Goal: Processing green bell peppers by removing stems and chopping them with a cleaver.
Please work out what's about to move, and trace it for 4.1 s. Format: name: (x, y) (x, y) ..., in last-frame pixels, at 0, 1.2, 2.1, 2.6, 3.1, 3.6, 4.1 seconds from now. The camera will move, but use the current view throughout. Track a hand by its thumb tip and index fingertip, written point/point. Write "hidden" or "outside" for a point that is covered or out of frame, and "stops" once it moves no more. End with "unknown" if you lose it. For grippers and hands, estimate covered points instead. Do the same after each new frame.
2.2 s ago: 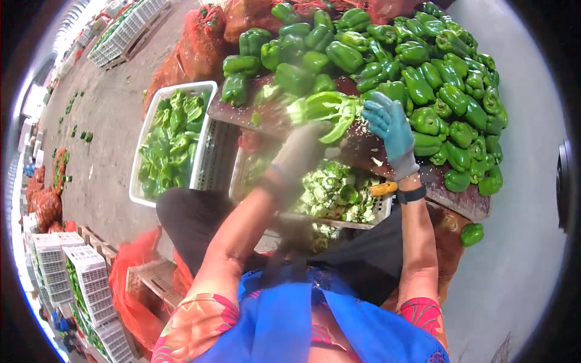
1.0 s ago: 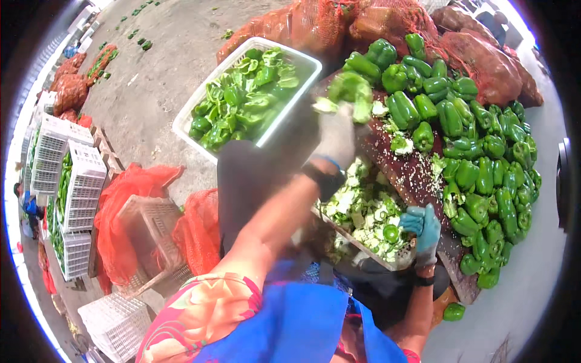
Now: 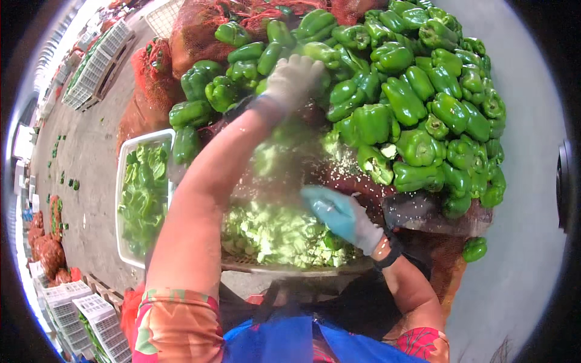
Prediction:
green bell pepper: (320, 82) (314, 184) (325, 196) (311, 182) (295, 168) (304, 182) (299, 174)
left hand: (308, 84)/(316, 67) (319, 198)/(299, 173) (323, 215)/(312, 170) (333, 203)/(312, 170) (308, 181)/(292, 161) (322, 198)/(304, 174) (318, 186)/(297, 167)
right hand: (317, 209)/(306, 196) (319, 157)/(318, 157) (319, 156)/(322, 154) (308, 173)/(313, 168) (306, 154)/(311, 151) (305, 161)/(309, 168) (298, 143)/(310, 152)

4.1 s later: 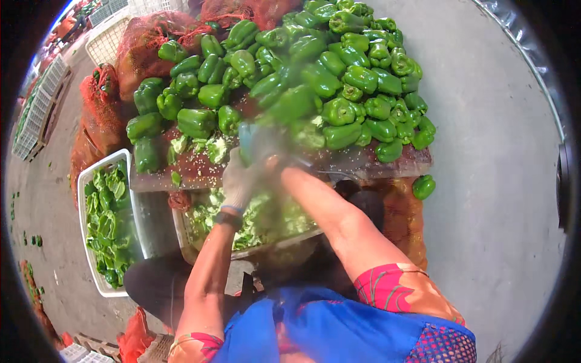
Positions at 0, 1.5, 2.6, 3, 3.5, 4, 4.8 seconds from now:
green bell pepper: (245, 154) (247, 152) (242, 146) (242, 146) (242, 146) (242, 146) (257, 133)
small green pepper piece: hidden (239, 181) hidden hidden (175, 194) hidden hidden
left hand: (263, 161)/(241, 152) (215, 176)/(241, 167) (228, 198)/(231, 186) (219, 185)/(236, 183) (158, 196)/(171, 192) (207, 182)/(203, 176) (267, 166)/(263, 155)
right hand: (239, 130)/(249, 137) (242, 131)/(241, 115) (233, 200)/(223, 188) (232, 198)/(230, 192) (256, 211)/(250, 207) (265, 164)/(271, 147) (263, 143)/(270, 133)

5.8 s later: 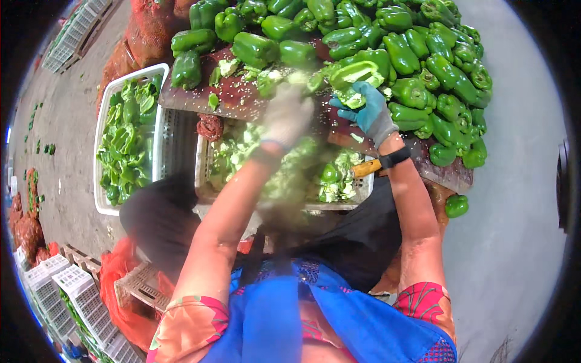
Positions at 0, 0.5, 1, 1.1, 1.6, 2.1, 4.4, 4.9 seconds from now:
green bell pepper: (355, 78) (351, 82) (358, 88) (350, 90) (344, 79) (358, 93) (356, 138) hidden
left hand: (307, 98)/(302, 93) (335, 98)/(337, 92) (348, 99)/(343, 102) (338, 125)/(334, 125) (360, 99)/(350, 92) (349, 150)/(348, 139) (329, 117)/(338, 97) (219, 70)/(230, 56)
right hand: (357, 84)/(346, 80) (345, 108)/(345, 93) (364, 89)/(353, 80) (368, 84)/(354, 76) (358, 87)/(351, 77) (370, 87)/(362, 75) (364, 127)/(355, 111) (320, 83)/(314, 68)

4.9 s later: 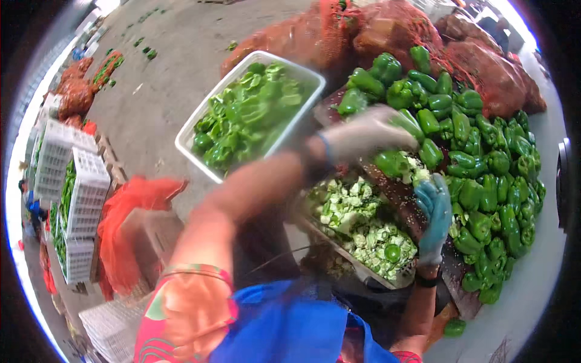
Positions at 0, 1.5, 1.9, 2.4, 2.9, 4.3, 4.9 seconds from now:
green bell pepper: hidden hidden hidden hidden (508, 182) (422, 201) (427, 209)
left hand: (406, 147)/(406, 135) (441, 51)/(438, 38) (539, 171)/(541, 156) (549, 182)/(547, 167) (509, 189)/(512, 170) (404, 218)/(414, 208) (419, 204)/(422, 199)
right hand: (442, 193)/(439, 177) (432, 245)/(420, 238) (444, 261)/(441, 246) (465, 266)/(471, 247) (473, 242)/(492, 229) (426, 202)/(430, 197) (434, 193)/(427, 192)

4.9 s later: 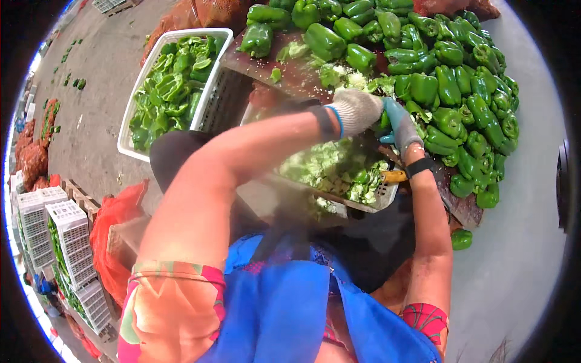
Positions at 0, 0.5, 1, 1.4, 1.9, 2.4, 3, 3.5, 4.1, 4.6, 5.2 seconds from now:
green bell pepper: (383, 118) (373, 116) (373, 112) (390, 120) (392, 127) (393, 142) (395, 134) (391, 131) (395, 126) (403, 133) (399, 137)
green bell pepper half: hidden hidden hidden hidden hidden (371, 111) (382, 104) (382, 97) (388, 96) (399, 98) (399, 98)
pale pepper seed core: hidden hidden (316, 88) (335, 81) stops
left hand: (369, 114)/(372, 108) (353, 110)/(358, 108) (306, 95)/(305, 91) (377, 106)/(366, 85) (384, 110)/(384, 105) (363, 108)/(362, 101) (369, 99)/(357, 89) (372, 114)/(370, 106) (373, 115)/(371, 116) (396, 133)/(401, 119) (405, 128)/(410, 120)
right hand: (386, 99)/(379, 102) (374, 96)/(375, 96) (385, 100)/(389, 97) (404, 114)/(398, 104) (394, 120)/(391, 115) (398, 133)/(397, 123) (405, 127)/(405, 120) (403, 127)/(399, 120) (408, 123)/(399, 116) (409, 125)/(401, 117) (408, 129)/(403, 120)

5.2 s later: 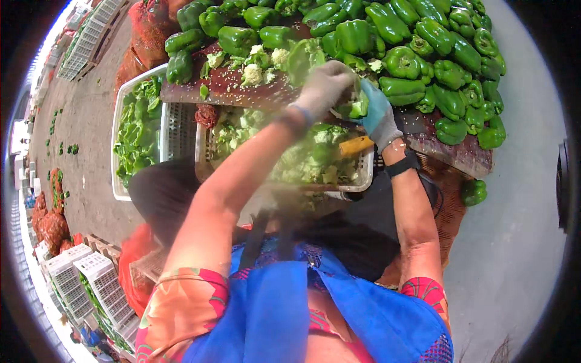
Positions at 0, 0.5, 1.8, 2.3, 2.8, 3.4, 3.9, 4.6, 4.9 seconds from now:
green bell pepper: (352, 100) (342, 75) (371, 86) (356, 76) (513, 46) outside (398, 29) (260, 87) (152, 95)
green bell pepper half: (306, 60) (306, 60) (306, 60) (302, 60) outside hidden (289, 13) (181, 92) (110, 117)
left hand: (350, 88)/(354, 76) (357, 90)/(354, 95) (299, 75)/(291, 83) (323, 74)/(315, 69) outside outside (314, 63)/(299, 50) (231, 107)/(243, 93) (159, 113)/(162, 104)
right hand: (361, 88)/(354, 79) (356, 75)/(349, 64) (381, 90)/(376, 80) (352, 102)/(356, 87) unknown

